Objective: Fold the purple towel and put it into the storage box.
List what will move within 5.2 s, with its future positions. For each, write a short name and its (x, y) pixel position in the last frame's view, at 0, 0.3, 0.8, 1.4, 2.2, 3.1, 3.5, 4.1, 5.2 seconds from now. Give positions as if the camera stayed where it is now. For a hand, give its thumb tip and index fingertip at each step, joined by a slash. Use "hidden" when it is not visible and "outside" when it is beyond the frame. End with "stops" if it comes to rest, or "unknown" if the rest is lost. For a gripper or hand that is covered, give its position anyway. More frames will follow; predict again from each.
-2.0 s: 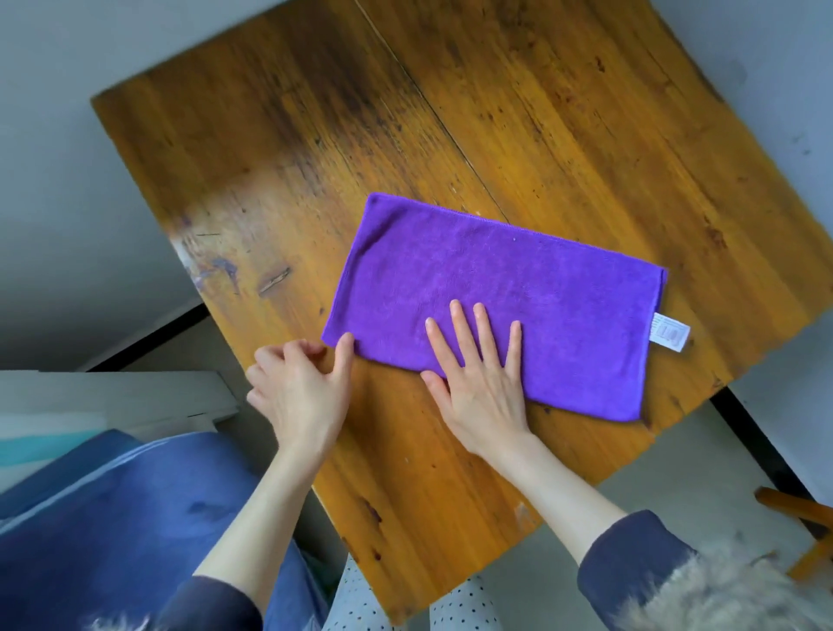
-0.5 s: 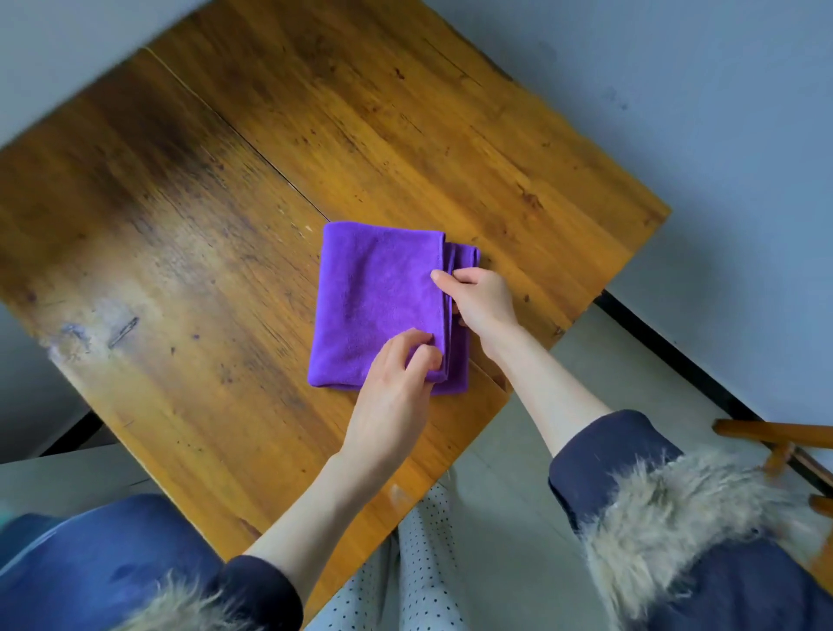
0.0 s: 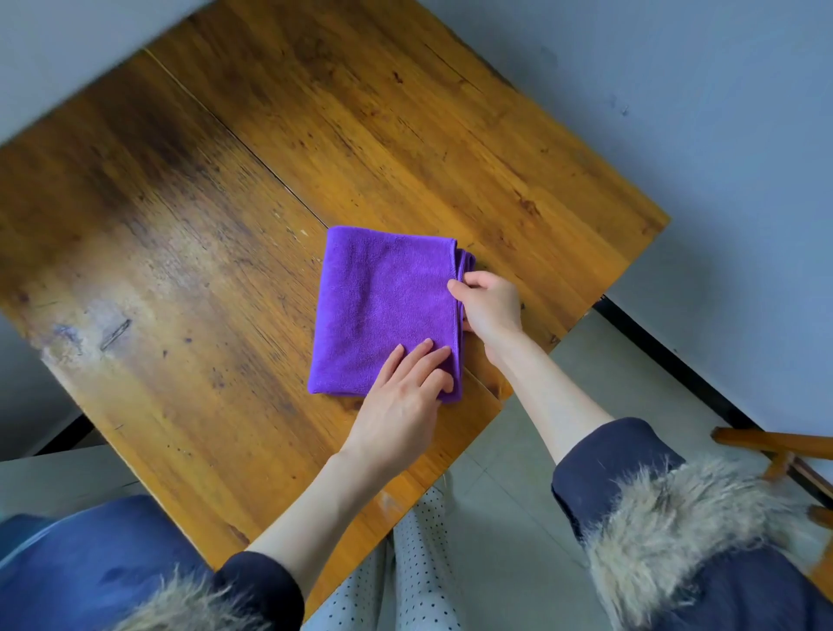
purple towel: (388, 312) (394, 313) (391, 316) (391, 316) (354, 383) outside outside outside outside
left hand: (428, 395)/(442, 390) (370, 363)/(387, 343) (358, 337)/(359, 304) (337, 307)/(337, 262) (291, 402)/(287, 378) outside outside outside outside
right hand: (449, 278)/(451, 278) (452, 305)/(459, 284) (408, 342)/(414, 296) (445, 329)/(446, 303) (403, 365)/(408, 361) outside outside outside outside

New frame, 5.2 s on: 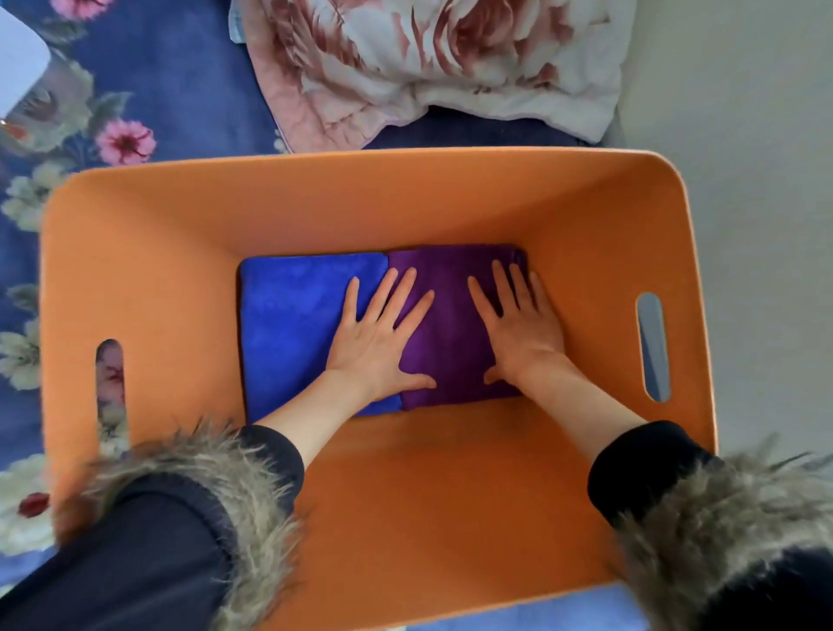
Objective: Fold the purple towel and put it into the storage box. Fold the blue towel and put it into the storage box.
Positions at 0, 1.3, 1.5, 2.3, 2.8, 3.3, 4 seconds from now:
purple towel: (456, 325) (464, 455) (464, 455) hidden hidden hidden hidden

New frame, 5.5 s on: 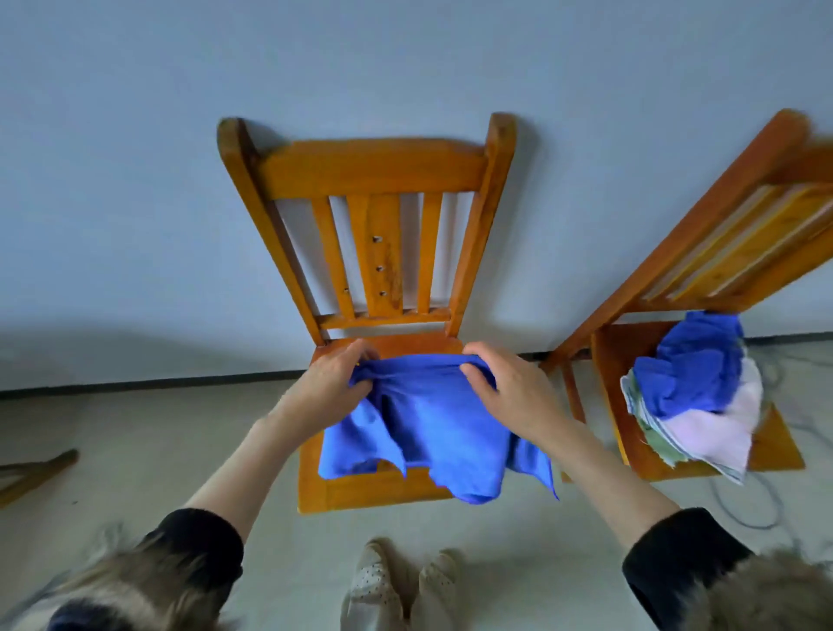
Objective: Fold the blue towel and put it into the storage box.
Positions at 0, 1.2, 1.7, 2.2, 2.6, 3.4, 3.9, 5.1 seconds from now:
blue towel: (429, 419) (297, 203) (14, 294) outside outside outside outside outside
left hand: (363, 376)/(375, 354) outside unknown
right hand: (460, 367)/(460, 352) outside outside outside outside outside outside outside

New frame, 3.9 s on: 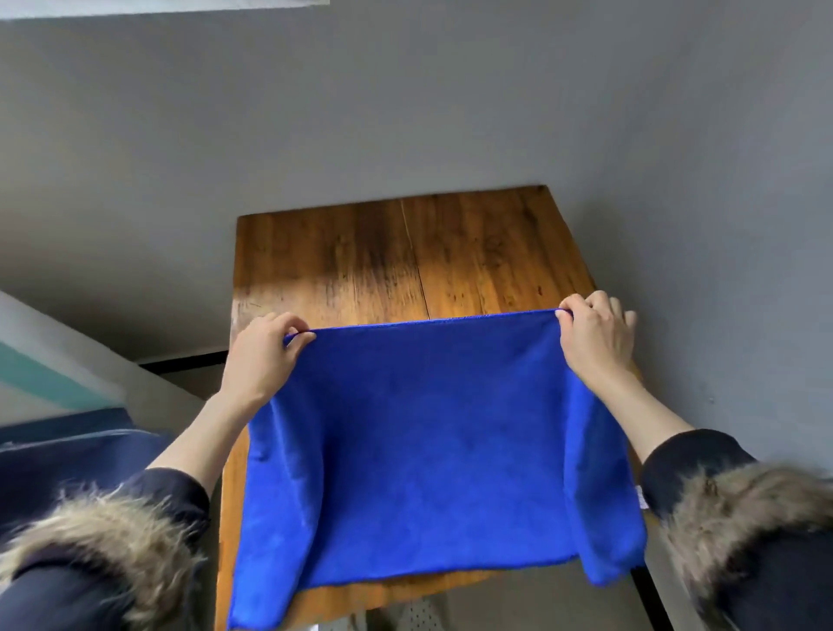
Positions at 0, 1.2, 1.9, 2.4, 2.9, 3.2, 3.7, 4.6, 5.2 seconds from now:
blue towel: (436, 449) (407, 421) (400, 420) (404, 425) (398, 419) (394, 413) (433, 407) (426, 403) (436, 406)
left hand: (308, 329)/(303, 333) (255, 354)/(261, 340) (231, 327)/(238, 315) (327, 376)/(326, 344) (378, 385)/(384, 357) (477, 420)/(486, 394) (488, 425)/(494, 395) stops
right hand: (568, 307)/(570, 308) (379, 387)/(403, 362) (380, 386)/(404, 361) (387, 363)/(407, 337) (432, 367)/(444, 338) (573, 417)/(588, 405) (625, 398)/(632, 399) (624, 326)/(625, 319) (605, 413)/(621, 395)

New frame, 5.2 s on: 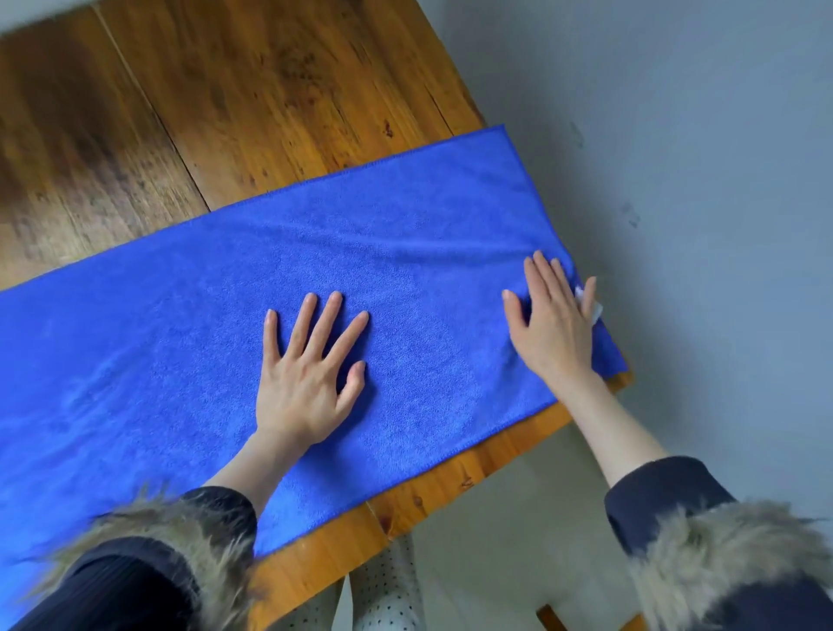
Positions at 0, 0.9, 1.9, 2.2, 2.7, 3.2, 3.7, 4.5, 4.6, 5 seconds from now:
blue towel: (273, 364) (288, 346) (479, 381) (505, 346) (523, 346) (244, 609) (235, 525) (288, 460) (286, 457) (284, 454)
left hand: (358, 362)/(358, 315) (360, 353)/(355, 316) (631, 255)/(615, 247) (593, 141)/(594, 137) outside (23, 129)/(136, 142) outside/(28, 453) (54, 462)/(93, 442) (58, 451)/(88, 440) (81, 440)/(81, 445)
right hand: (509, 294)/(528, 262) (596, 336)/(609, 335) (780, 335)/(766, 331) outside outside (700, 611)/(700, 625) outside outside outside outside

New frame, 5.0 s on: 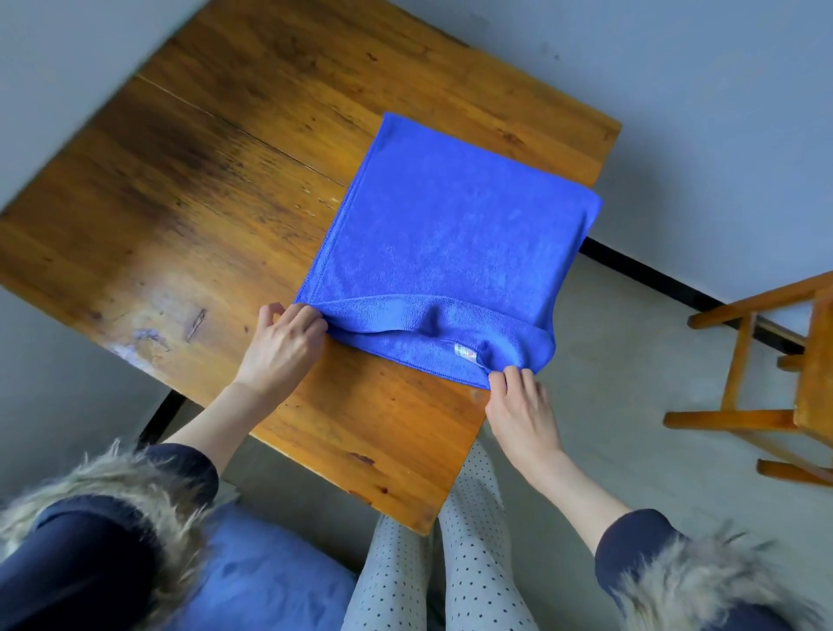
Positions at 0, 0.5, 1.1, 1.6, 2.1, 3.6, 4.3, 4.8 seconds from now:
blue towel: (446, 254) (463, 248) (486, 154) outside outside (280, 57) outside (380, 244)
left hand: (310, 327)/(310, 334) (293, 229)/(315, 232) outside unknown
right hand: (508, 411)/(501, 403) (605, 308)/(604, 310) outside unknown

